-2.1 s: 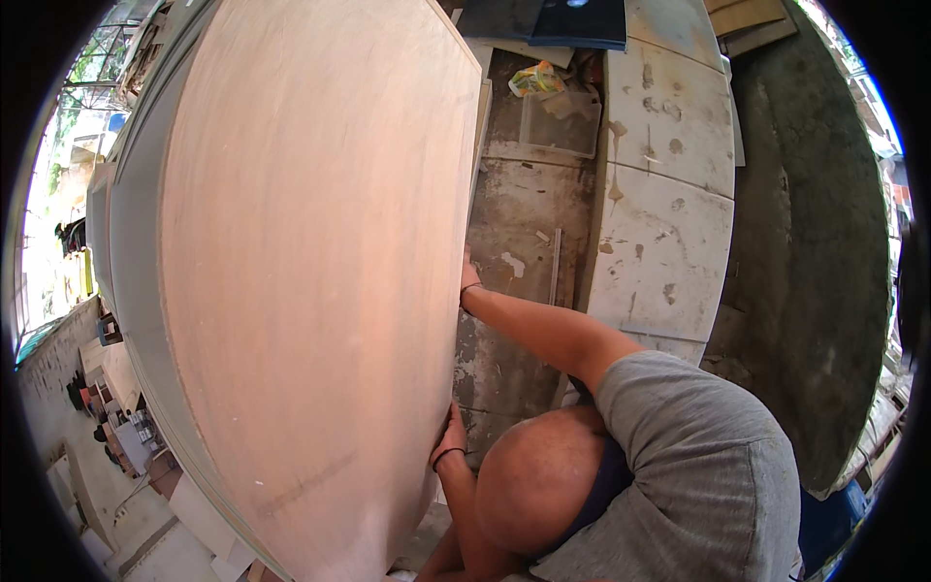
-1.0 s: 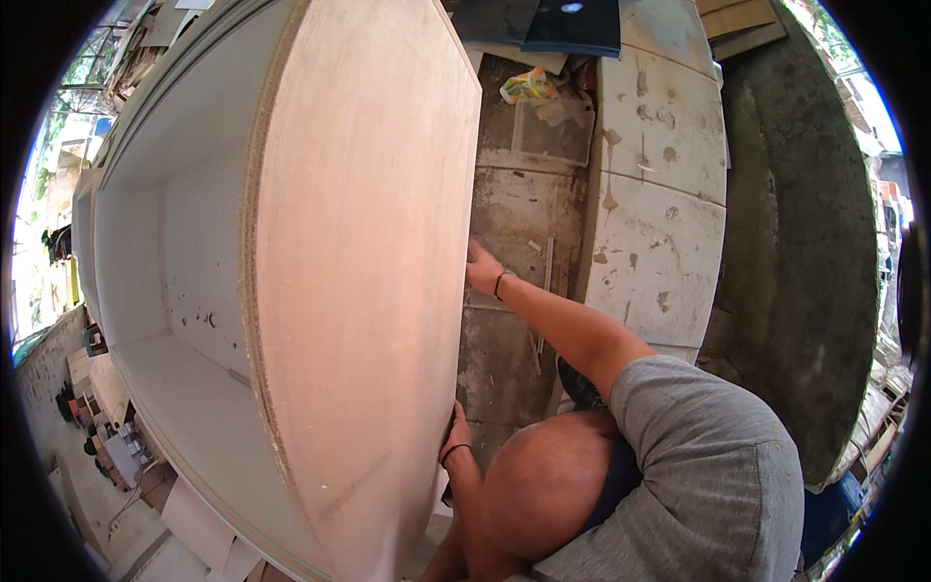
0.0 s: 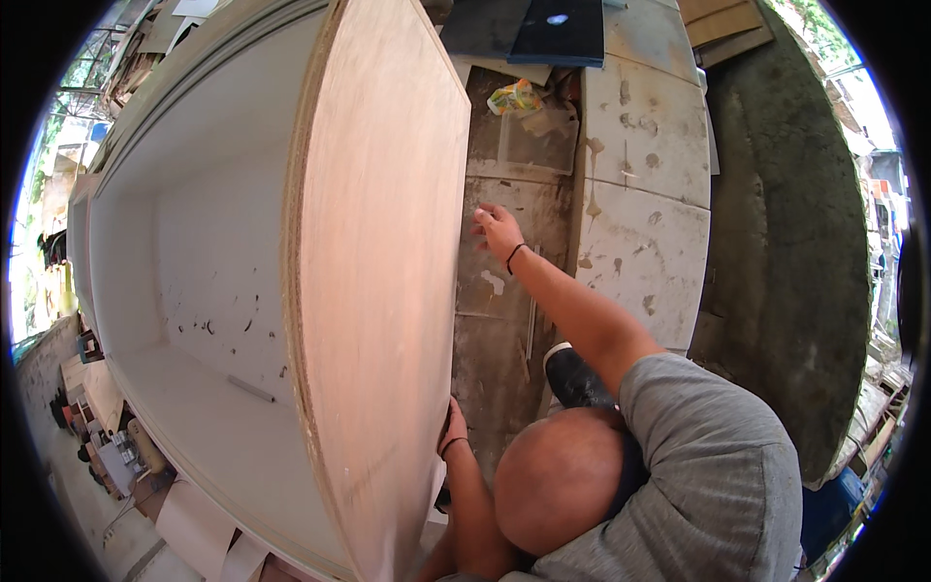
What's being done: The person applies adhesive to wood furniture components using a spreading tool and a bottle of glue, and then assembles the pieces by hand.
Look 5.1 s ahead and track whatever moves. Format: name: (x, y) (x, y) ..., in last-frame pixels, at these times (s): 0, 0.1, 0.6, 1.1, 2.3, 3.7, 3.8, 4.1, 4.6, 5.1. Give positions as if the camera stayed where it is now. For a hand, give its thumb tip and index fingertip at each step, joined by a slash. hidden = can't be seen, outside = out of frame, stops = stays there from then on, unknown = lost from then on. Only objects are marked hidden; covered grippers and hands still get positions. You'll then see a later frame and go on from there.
large plywood panel: (378, 276) (381, 281) (402, 318) (398, 335) (402, 316) (431, 284) (438, 312) (446, 267) (440, 231) (447, 271)
left hand: (422, 422)/(418, 403) (425, 424)/(422, 403) (436, 454)/(444, 425) (444, 444)/(461, 428) (374, 502)/(349, 523) (384, 502)/(357, 522) (383, 491)/(357, 511) (383, 470)/(358, 485) (377, 475)/(356, 481) (396, 566)/(369, 561)
right hand: (476, 211)/(478, 206) (477, 210)/(478, 205) (380, 195)/(369, 97) (344, 293)/(297, 191) (463, 200)/(461, 194) (451, 378)/(447, 379) (452, 370)/(450, 370) (455, 343)/(453, 346) (454, 330)/(450, 331) (457, 350)/(451, 352)

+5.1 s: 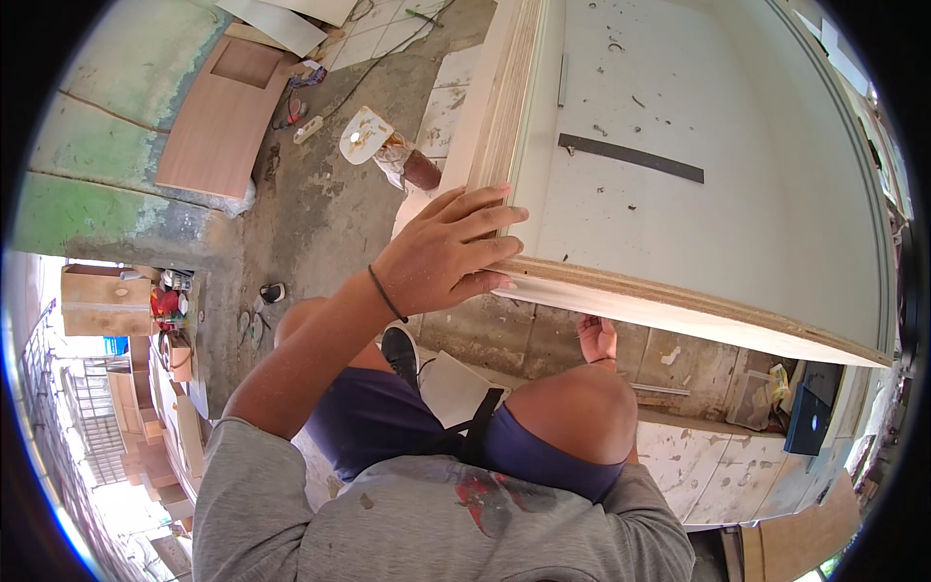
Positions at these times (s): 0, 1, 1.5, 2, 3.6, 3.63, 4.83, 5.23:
large plywood panel: (676, 313) (679, 315) (680, 330) (663, 307) (638, 305) stops
glue bottle wrapped in plastic: (404, 162) (404, 162) (404, 162) (404, 162) (403, 218) (407, 232) (400, 273) (401, 258)
white glue-stained spreader: (364, 135) (364, 135) (364, 135) (364, 135) (364, 135) (364, 135) (385, 235) (377, 225)
small crumpled bluish plastic scrap: hidden hidden hidden (541, 356) (470, 362) (465, 352) hidden hidden
left hand: (502, 286)/(506, 246) (516, 285)/(508, 254) (512, 292)/(505, 260) (476, 284)/(498, 217) (400, 217)/(383, 204) (401, 225)/(384, 213) (433, 272)/(430, 249) (424, 264)/(421, 239)
right hand: (605, 311)/(601, 304) (615, 297)/(607, 291) (605, 291)/(597, 284) (572, 315)/(566, 315) (455, 352)/(467, 352) (454, 350)/(464, 349) (382, 271)/(377, 247) (371, 258)/(375, 235)

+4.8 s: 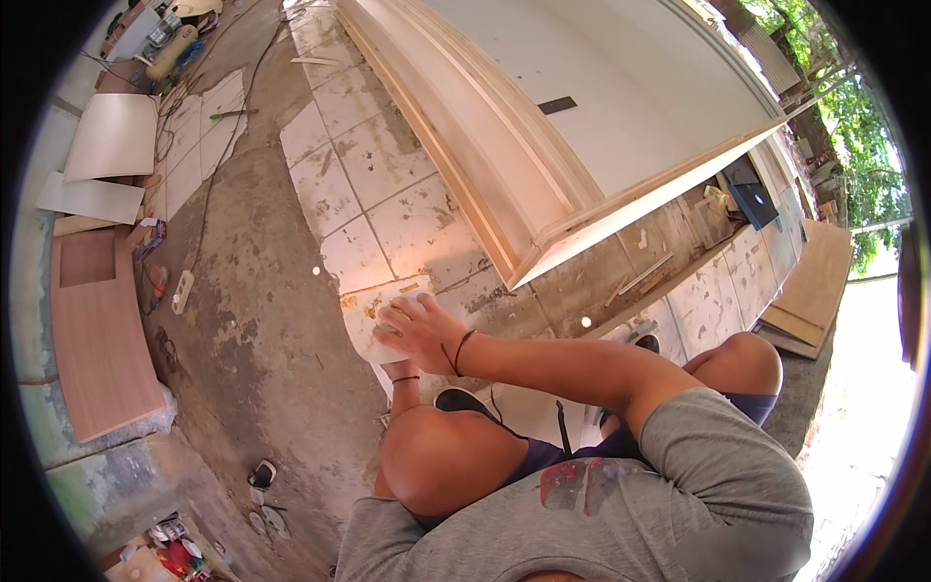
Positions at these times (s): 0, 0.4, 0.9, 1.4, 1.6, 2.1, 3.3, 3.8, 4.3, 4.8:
glue bottle wrapped in plastic: (387, 354) (379, 339) (357, 340) (397, 332) stops
white glue-stained spreader: (378, 313) (369, 306) (442, 318) (549, 341) (610, 303) (649, 292) (375, 326) (342, 319) (334, 318) (323, 317)
left hand: (423, 326)/(402, 309) (410, 325)/(389, 306) (367, 340)/(324, 328) (407, 337)/(363, 328) (413, 337)/(372, 324) (420, 390)/(419, 398) (322, 354)/(325, 371) (295, 358)/(304, 369) (284, 353)/(293, 360) (280, 356)/(287, 363)
right hand: (404, 349)/(382, 330) (395, 339)/(379, 315) (461, 325)/(448, 313) (557, 341)/(546, 342) (618, 311)/(603, 308) (640, 303)/(628, 300) (576, 251)/(561, 246) (578, 250)/(550, 239) (567, 251)/(621, 218) (599, 231)/(588, 224)

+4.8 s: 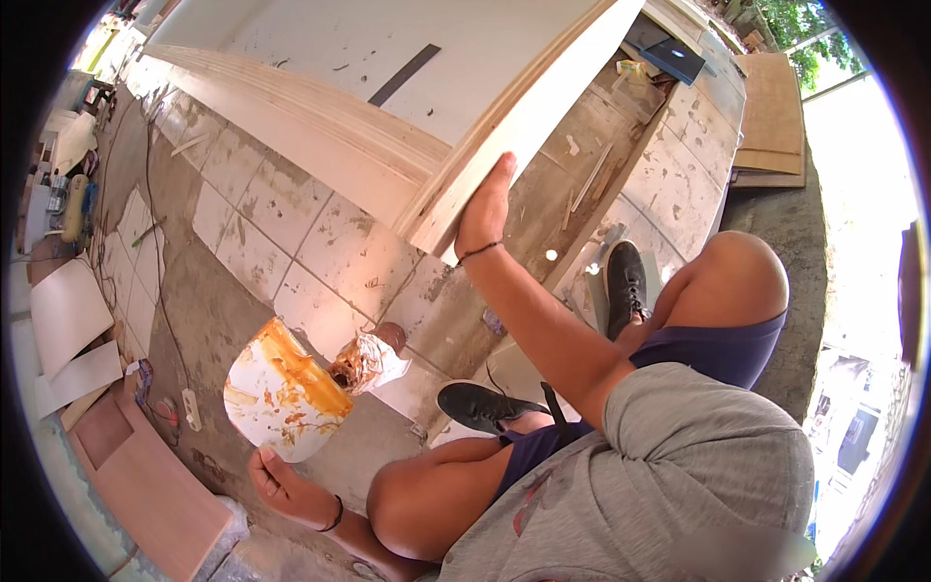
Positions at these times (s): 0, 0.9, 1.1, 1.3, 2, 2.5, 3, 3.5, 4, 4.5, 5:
glue bottle wrapped in plastic: (370, 359) (370, 359) (370, 359) (370, 359) (362, 356) (328, 397) (336, 428) (363, 371) (357, 376) (355, 378) (347, 374)
white glue-stained spreader: (285, 393) (306, 387) (327, 398) (341, 377) (363, 292) (394, 319) (401, 339) (412, 311) (408, 311) (412, 304) (416, 298)
left hand: (260, 451)/(273, 451) (281, 441)/(279, 437) (314, 416)/(310, 410) (317, 398)/(307, 390) (394, 345)/(345, 349) (353, 403)/(318, 375) (353, 428)/(328, 389) (386, 371)/(345, 359) (381, 377)/(333, 368) (389, 359)/(345, 400) (374, 350)/(337, 382)
right hand: (497, 171)/(491, 166) (380, 363)/(348, 341) (361, 406)/(327, 379) (369, 355)/(360, 340) (399, 301)/(368, 278) (399, 308)/(390, 300) (412, 329)/(391, 316) (423, 307)/(408, 291) (420, 304)/(403, 290) unknown

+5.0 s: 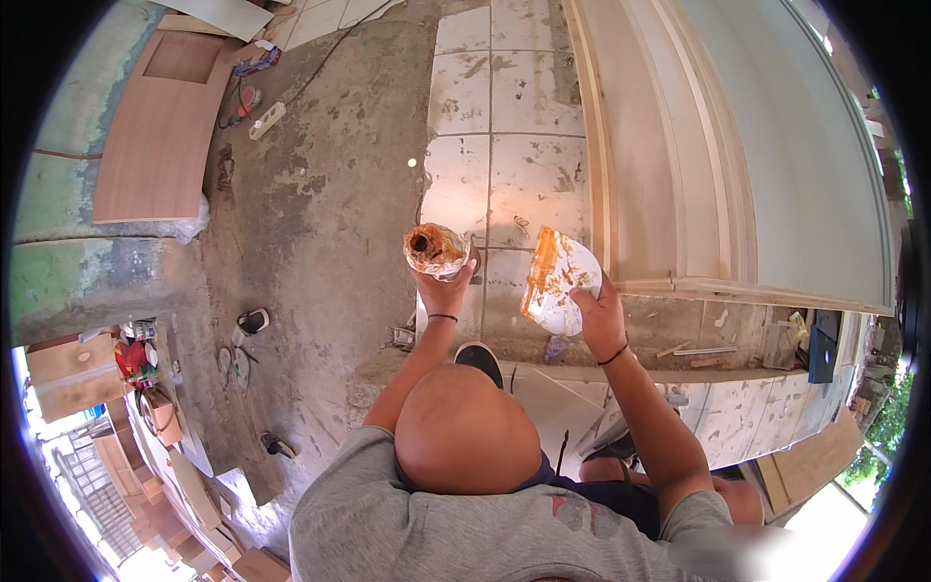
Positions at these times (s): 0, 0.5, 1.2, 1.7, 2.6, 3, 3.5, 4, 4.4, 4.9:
glue bottle wrapped in plastic: (438, 253) (434, 245) (401, 294) (390, 298) (399, 290) (406, 291) (480, 247) (496, 256) (481, 262) (444, 257)
white glue-stained spreader: (560, 281) (564, 280) (527, 299) (511, 314) (514, 306) (545, 247) (734, 302) (753, 334) (815, 315) (589, 328)
left hand: (474, 263)/(417, 245) (461, 258)/(422, 234) (392, 322)/(416, 273) (369, 323)/(395, 290) (372, 320)/(392, 284) (396, 326)/(407, 273) (473, 287)/(471, 233) (488, 288)/(488, 239) (473, 296)/(476, 249) (421, 288)/(444, 245)
right hand: (573, 290)/(573, 267) (577, 289)/(577, 267) (549, 301)/(541, 268) (526, 309)/(519, 282) (524, 306)/(517, 276) (560, 278)/(568, 237) (756, 384)/(786, 311) (776, 334)/(776, 324) (842, 327)/(836, 311) (611, 361)/(613, 322)

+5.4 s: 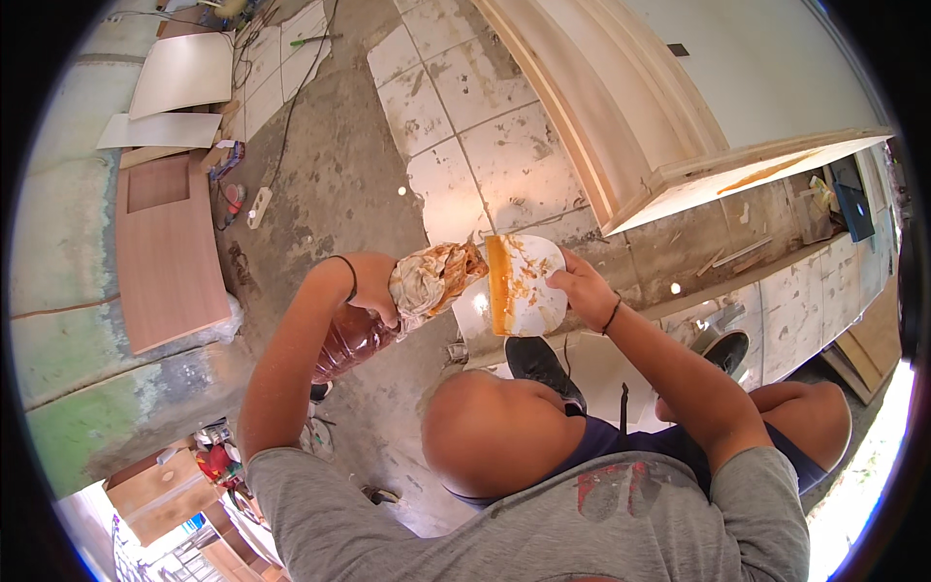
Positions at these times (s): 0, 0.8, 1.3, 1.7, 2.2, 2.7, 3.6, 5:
glue bottle wrapped in plastic: (407, 298) (408, 293) (415, 291) (420, 280) (451, 187) (472, 176) (582, 145) (582, 145)
white glue-stained spreader: (525, 285) (519, 289) (516, 230) (495, 203) (834, 190) (830, 227) (876, 180) (822, 183)
left hand: (387, 326)/(399, 293) (386, 318)/(394, 290) (409, 321)/(409, 282) (429, 302)/(416, 264) (474, 203)/(435, 174) (486, 190)/(428, 165) outside (658, 26)/outside
right hand: (553, 281)/(533, 256) (540, 288)/(517, 259) (538, 256)/(527, 218) (531, 242)/(530, 192) (867, 260)/(864, 198) (841, 219)/(835, 205) (890, 186)/(883, 181) (832, 206)/(833, 192)

